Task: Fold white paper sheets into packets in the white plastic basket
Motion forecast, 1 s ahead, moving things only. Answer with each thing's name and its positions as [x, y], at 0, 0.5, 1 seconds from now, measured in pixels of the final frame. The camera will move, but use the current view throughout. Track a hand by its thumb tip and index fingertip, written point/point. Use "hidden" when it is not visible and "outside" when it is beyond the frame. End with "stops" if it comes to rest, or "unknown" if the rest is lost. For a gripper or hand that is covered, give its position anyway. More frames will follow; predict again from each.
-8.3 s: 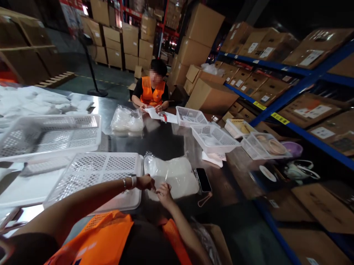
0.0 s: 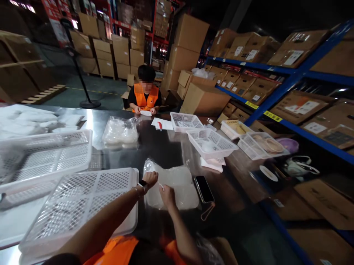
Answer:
left hand: [158, 181]/[156, 176] [153, 171]/[151, 169] [161, 168]/[159, 164]
right hand: [161, 187]/[161, 193] [179, 188]/[177, 189] [170, 179]/[168, 180]

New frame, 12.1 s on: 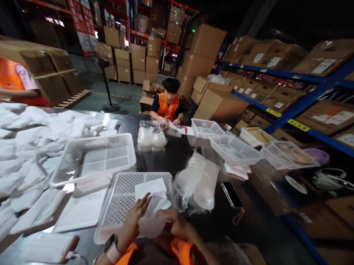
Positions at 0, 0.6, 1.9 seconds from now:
white paper packet sheet: [150, 191] [127, 206] [127, 206]
translucent soft pad: [153, 217] [158, 197] [155, 200]
left hand: [138, 216]/[152, 199] [137, 223]/[146, 196] [146, 197]/[150, 190]
right hand: [161, 221]/[160, 221] [157, 202]/[153, 203] [151, 214]/[152, 214]

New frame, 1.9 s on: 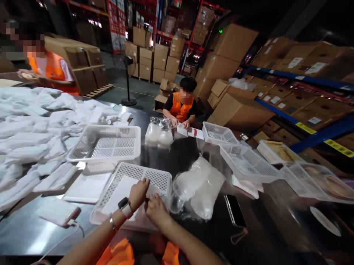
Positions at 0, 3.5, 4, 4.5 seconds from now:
white paper packet sheet: [123, 194] [149, 189] [147, 191] [145, 193]
left hand: [142, 189]/[148, 183] [136, 195]/[138, 192] unknown
right hand: [145, 206]/[146, 207] [133, 206]/[132, 207] [190, 223]/[184, 225] [189, 242]/[194, 233]

